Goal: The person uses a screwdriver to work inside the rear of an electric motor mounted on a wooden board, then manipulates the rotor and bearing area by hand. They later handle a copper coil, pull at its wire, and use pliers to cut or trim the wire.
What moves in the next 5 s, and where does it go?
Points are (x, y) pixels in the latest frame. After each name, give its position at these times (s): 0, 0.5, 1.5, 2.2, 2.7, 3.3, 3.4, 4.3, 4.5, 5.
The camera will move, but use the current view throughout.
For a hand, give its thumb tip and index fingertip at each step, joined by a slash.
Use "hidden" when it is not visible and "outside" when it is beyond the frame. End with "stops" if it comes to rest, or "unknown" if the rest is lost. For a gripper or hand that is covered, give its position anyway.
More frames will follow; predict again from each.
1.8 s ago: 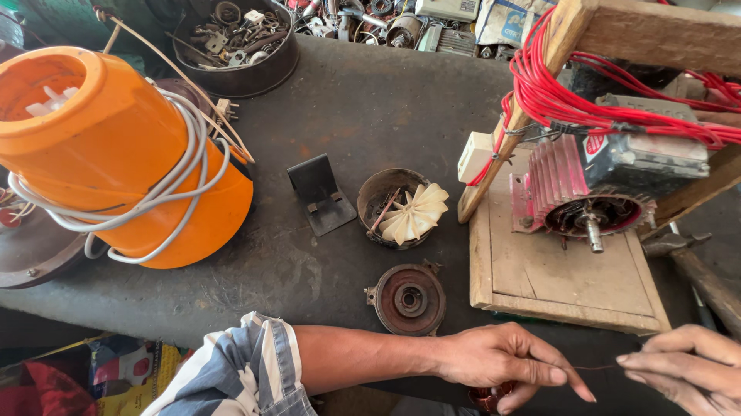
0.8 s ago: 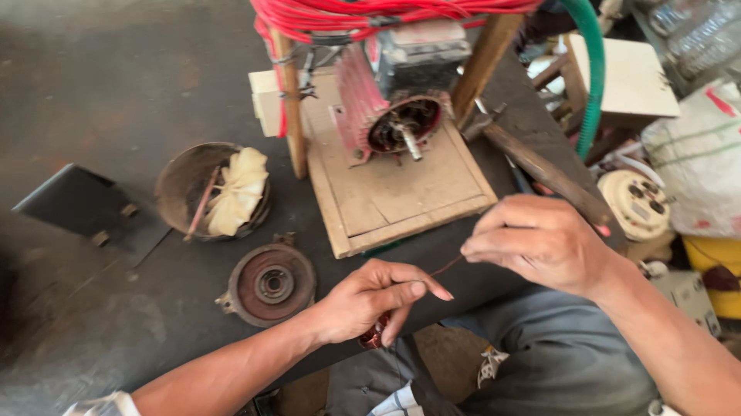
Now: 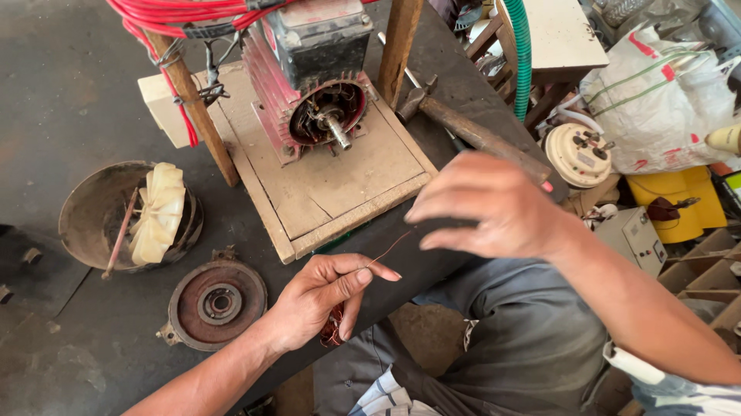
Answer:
copper wire coil: (332, 326) (332, 327) (333, 324) (333, 323) (332, 324) (332, 323) (333, 324) (341, 336) (344, 337) (342, 319)
left hand: (366, 268)/(395, 280) (366, 268)/(394, 279) (364, 266)/(393, 277) (363, 263)/(391, 275) (361, 264)/(389, 275) (359, 263)/(389, 273) (360, 263)/(389, 273) (371, 266)/(395, 276) (376, 260)/(402, 272) (383, 243)/(403, 245)
right hand: (428, 242)/(423, 217) (457, 187)/(458, 179) (467, 167)/(469, 160) (440, 211)/(431, 193) (415, 226)/(407, 212) (454, 165)/(450, 148) (454, 170)/(447, 151) (416, 223)/(407, 208) (416, 221)/(407, 206) (442, 190)/(437, 173)

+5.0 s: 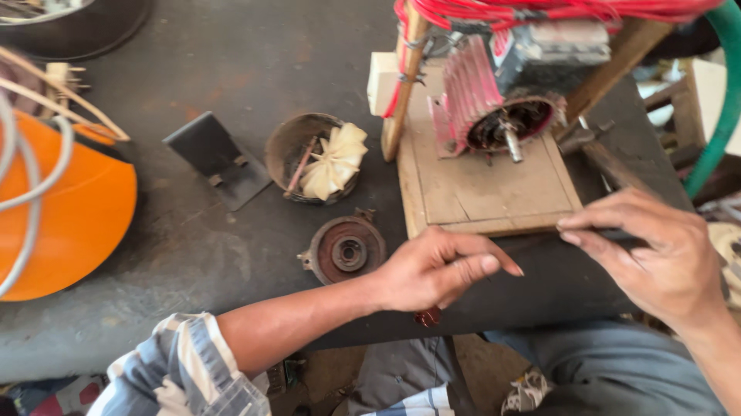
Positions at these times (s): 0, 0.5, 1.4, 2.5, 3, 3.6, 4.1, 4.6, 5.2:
copper wire coil: (428, 315) (383, 270) (370, 246) hidden hidden hidden hidden hidden hidden
red-handled pliers: (691, 254) (691, 254) (691, 254) (678, 319) (590, 331) (480, 294) (477, 271) stops
left hand: (498, 262)/(513, 273) (459, 185)/(475, 175) (415, 161)/(427, 155) (425, 190)/(433, 192) (422, 198)/(430, 202) (441, 218)/(445, 217) (442, 224)/(426, 230) (444, 224)/(426, 230) (437, 228)/(426, 234)
right hand: (571, 237)/(573, 219) (571, 234)/(570, 215) (654, 233)/(674, 203) (662, 387)/(679, 375) (544, 413)/(548, 408) (463, 381)/(470, 304) (454, 354)/(458, 307) (450, 344)/(446, 314) (448, 343)/(449, 293)

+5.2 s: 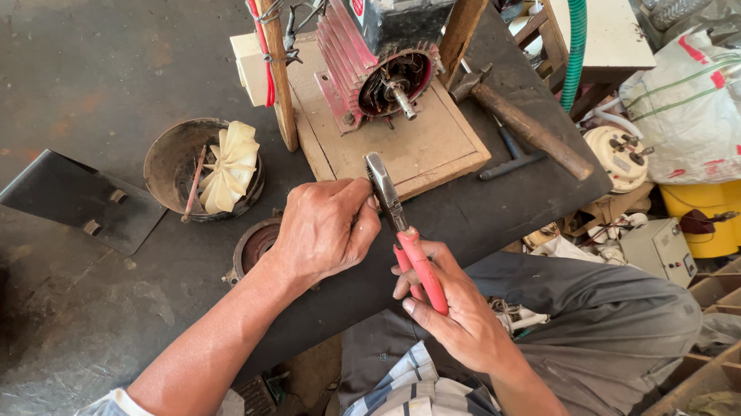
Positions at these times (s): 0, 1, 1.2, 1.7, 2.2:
red-handled pliers: (405, 231) (404, 227) (404, 226) (443, 215) (479, 155)
right hand: (409, 306)/(397, 260) (429, 288)/(408, 263) (430, 280)/(405, 255) (464, 276)/(445, 232) (485, 194)/(497, 163)

